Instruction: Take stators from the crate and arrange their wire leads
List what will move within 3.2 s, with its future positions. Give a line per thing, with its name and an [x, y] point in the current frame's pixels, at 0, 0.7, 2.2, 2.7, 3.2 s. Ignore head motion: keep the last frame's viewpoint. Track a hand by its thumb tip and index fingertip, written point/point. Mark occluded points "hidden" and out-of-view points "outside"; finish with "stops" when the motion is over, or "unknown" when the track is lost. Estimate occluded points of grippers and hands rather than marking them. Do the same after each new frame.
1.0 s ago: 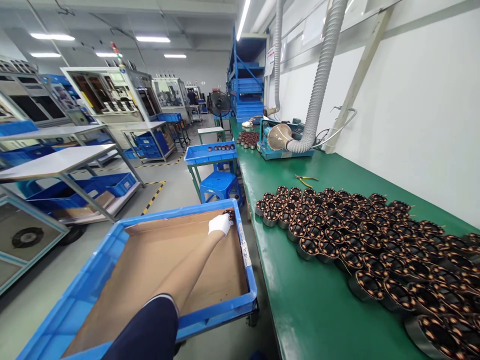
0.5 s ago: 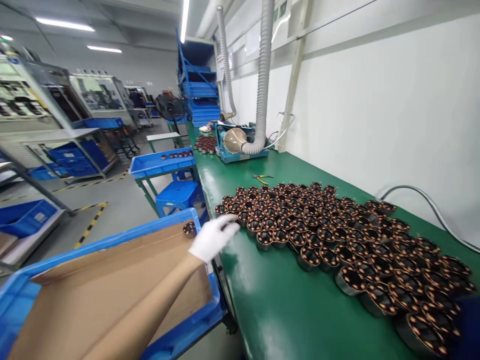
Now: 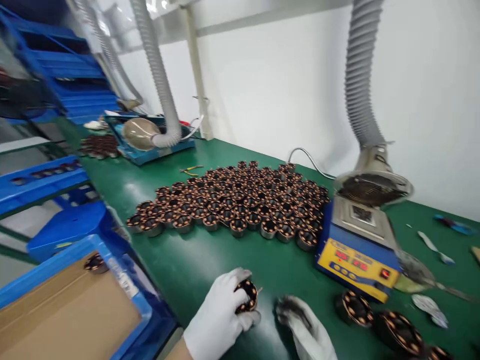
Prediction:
copper-wound stator: [245, 297] [315, 352] [305, 352] stops
left hand: [249, 317]/[248, 304] [293, 303]/[298, 305] unknown

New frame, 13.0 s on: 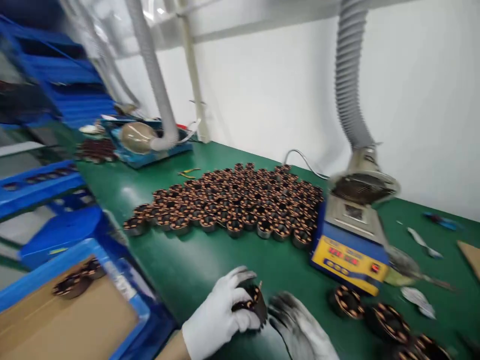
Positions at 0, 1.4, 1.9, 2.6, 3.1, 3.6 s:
copper-wound stator: [252, 306] [313, 334] [318, 339] [310, 345] [300, 342] [304, 341]
left hand: [246, 319]/[252, 312] [317, 312]/[314, 300] outside/[314, 311] [289, 286]/[286, 278] [294, 290]/[288, 278] [295, 298]/[292, 299]

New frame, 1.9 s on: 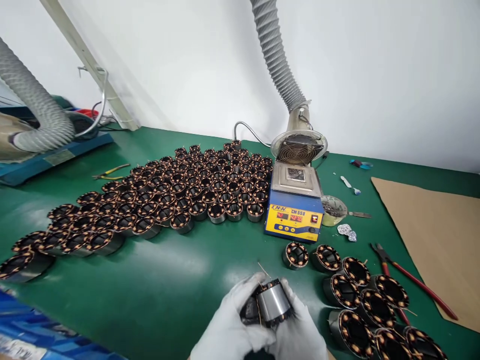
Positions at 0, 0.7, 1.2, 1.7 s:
copper-wound stator: [269, 303] [264, 310] [259, 308] [259, 309]
left hand: [272, 336]/[266, 278] [236, 268]/[237, 259] [241, 270]/[239, 258] [244, 277]/[244, 277]
right hand: [281, 281]/[254, 287] [248, 326]/[257, 291] [243, 319]/[257, 292] [246, 320]/[258, 291]

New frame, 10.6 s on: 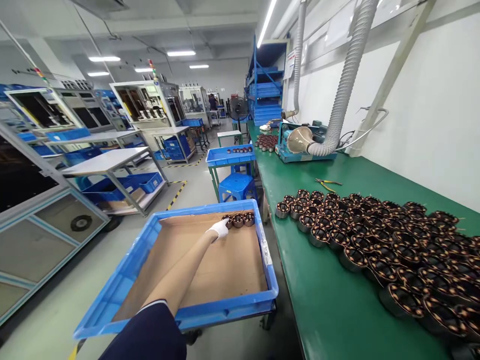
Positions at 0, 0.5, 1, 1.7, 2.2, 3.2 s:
copper-wound stator: [283, 210] [279, 208] outside outside outside outside
left hand: [232, 228]/[229, 223] [287, 217]/[282, 208] outside unknown

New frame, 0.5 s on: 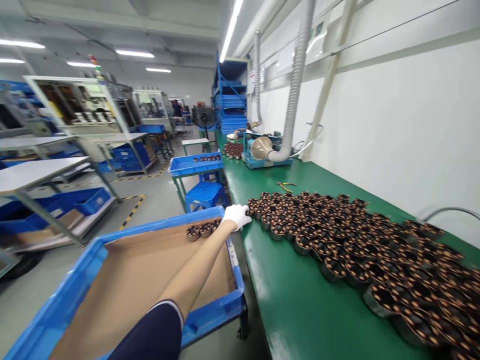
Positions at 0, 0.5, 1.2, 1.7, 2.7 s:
copper-wound stator: [245, 212] outside outside outside outside
left hand: [251, 219]/[247, 212] outside outside outside outside

